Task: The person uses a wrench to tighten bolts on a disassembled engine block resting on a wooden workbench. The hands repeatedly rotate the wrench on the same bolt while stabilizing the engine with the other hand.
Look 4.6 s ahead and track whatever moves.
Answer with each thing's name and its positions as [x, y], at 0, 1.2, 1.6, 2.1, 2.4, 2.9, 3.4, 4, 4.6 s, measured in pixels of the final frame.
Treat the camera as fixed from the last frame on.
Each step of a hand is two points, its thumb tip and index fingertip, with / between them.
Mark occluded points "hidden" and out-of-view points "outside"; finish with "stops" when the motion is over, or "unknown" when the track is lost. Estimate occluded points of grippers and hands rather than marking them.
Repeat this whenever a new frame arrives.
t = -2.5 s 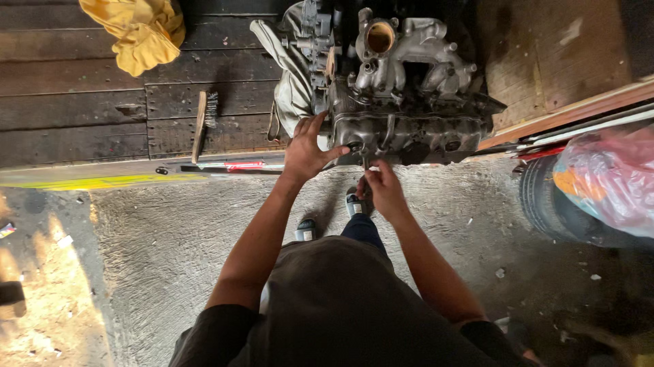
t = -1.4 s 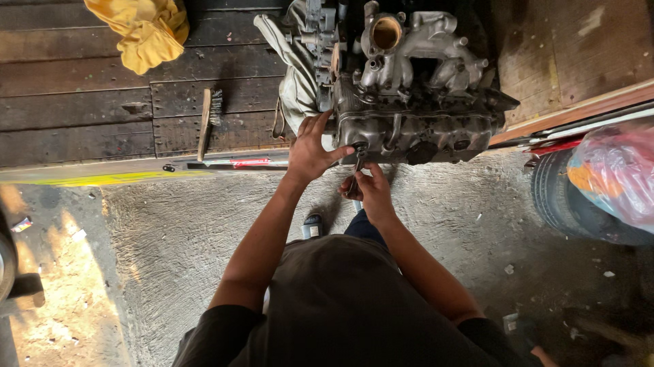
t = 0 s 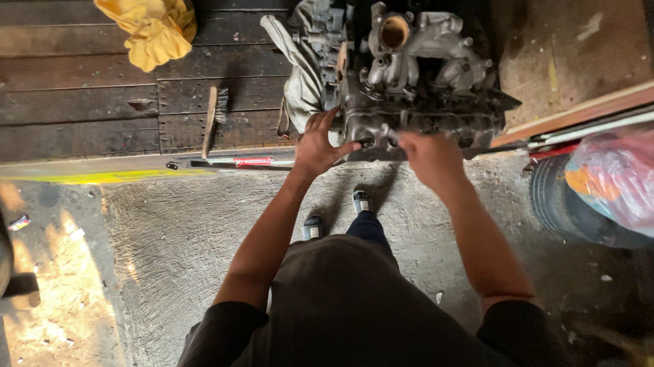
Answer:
small steel wrench: [391, 134] [361, 169] [360, 169] [367, 162] [369, 160] [378, 150] [378, 154] [362, 172] [359, 171]
right hand: [405, 146]/[399, 143] [363, 169]/[360, 166] [362, 169]/[359, 166] [367, 168]/[365, 165] [370, 168]/[363, 162] [389, 157]/[384, 155] [389, 165]/[388, 155] [365, 173]/[362, 166] [361, 171]/[359, 165]

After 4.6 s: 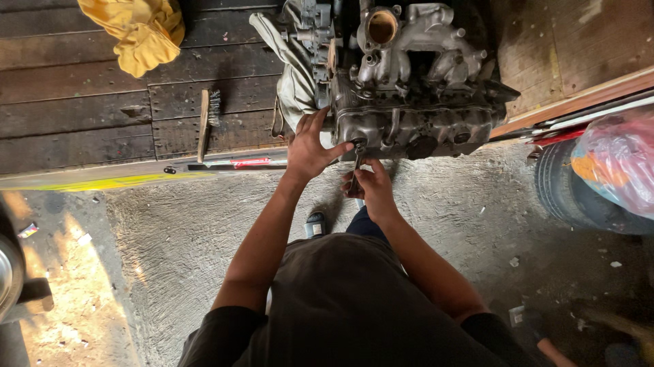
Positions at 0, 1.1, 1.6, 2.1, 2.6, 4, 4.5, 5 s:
small steel wrench: [356, 169] [363, 166] [365, 167] [364, 164] [365, 160] [372, 159] [359, 164] [357, 161]
right hand: [358, 169]/[356, 163] [363, 171]/[362, 164] [365, 174]/[364, 166] [365, 172]/[364, 164] [368, 171]/[366, 163] [370, 167]/[370, 158] [360, 173]/[359, 165] [357, 164]/[356, 160]

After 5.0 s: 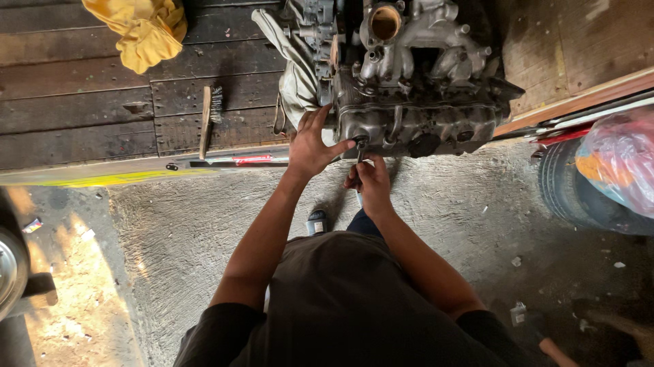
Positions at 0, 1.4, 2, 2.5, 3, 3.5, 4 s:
right hand: [360, 163]/[359, 158] [365, 164]/[363, 161] [361, 164]/[361, 157] [362, 164]/[360, 161] [366, 164]/[364, 159] [365, 167]/[363, 160] [374, 161]/[374, 155]

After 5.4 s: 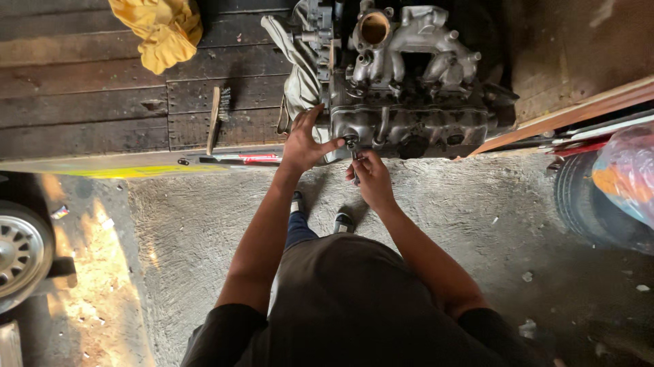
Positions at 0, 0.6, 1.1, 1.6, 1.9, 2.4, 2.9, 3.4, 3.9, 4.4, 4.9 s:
small steel wrench: [355, 159] [358, 151] [358, 150] [354, 141] [364, 151] [358, 157] [359, 161] [359, 160] [365, 158] [362, 159] [364, 151]
right hand: [355, 161]/[354, 159] [362, 158]/[364, 151] [363, 157]/[363, 150] [364, 146]/[364, 150] [370, 159]/[371, 150] [363, 165]/[365, 159] [359, 170]/[362, 163] [360, 169]/[360, 161] [370, 166]/[373, 156] [364, 167]/[365, 160] [369, 159]/[369, 150]

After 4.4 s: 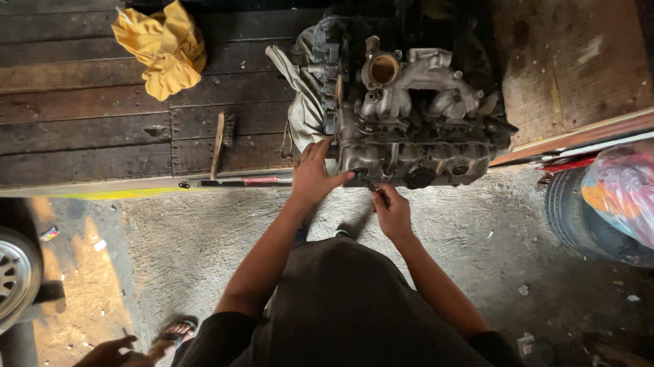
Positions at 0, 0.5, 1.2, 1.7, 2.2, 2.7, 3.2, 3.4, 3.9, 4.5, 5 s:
small steel wrench: [371, 187] [374, 180] [373, 166] [381, 168] [378, 169] [368, 160] [368, 154] [369, 155] [369, 153] [370, 153] [372, 146]
left hand: [353, 177]/[329, 138] [355, 176]/[330, 136] [354, 168]/[330, 132] [357, 166]/[331, 130] [359, 168]/[333, 131] [349, 162]/[321, 131] [349, 159]/[316, 133] [348, 161]/[314, 136] [351, 164]/[313, 138] stops
right hand: [373, 195]/[373, 187] [378, 188]/[379, 179] [383, 172]/[377, 167] [391, 172]/[389, 164] [388, 174]/[387, 165] [382, 165]/[374, 159] [383, 158]/[378, 153] [382, 155]/[377, 152] [380, 153]/[379, 152] [385, 155]/[377, 153] [361, 159]/[369, 155]

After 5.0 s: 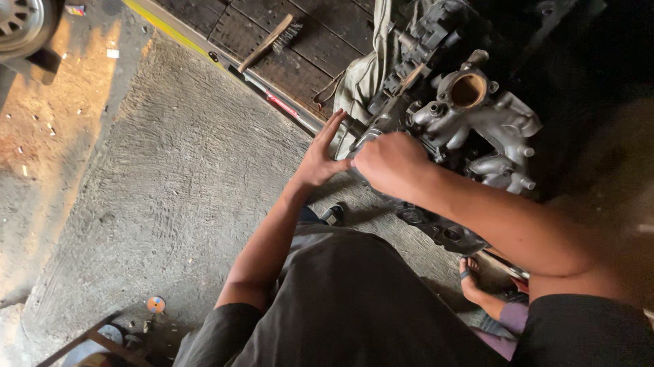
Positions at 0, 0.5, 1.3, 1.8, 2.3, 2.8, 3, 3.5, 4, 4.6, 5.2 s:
small steel wrench: [385, 163] [392, 157] [361, 186] [361, 180] [364, 178] [369, 187] [373, 186] [373, 180] [393, 162] [368, 198] [360, 182]
left hand: [356, 166]/[342, 112] [344, 149]/[340, 112] [348, 164]/[345, 128] [348, 163]/[344, 127] [350, 162]/[341, 122] [350, 173]/[347, 123] [349, 172]/[348, 125] [351, 170]/[347, 120] [352, 161]/[341, 119] [338, 166]/[334, 150] [349, 172]/[346, 166]
right hand: [366, 166]/[376, 168] [402, 172]/[401, 168] [359, 196]/[364, 193] [358, 193]/[364, 189] [363, 192]/[369, 187] [370, 199]/[374, 196] [380, 198]/[382, 193] [379, 188]/[380, 182] [410, 173]/[404, 159] [368, 207]/[364, 200] [357, 189]/[359, 187]

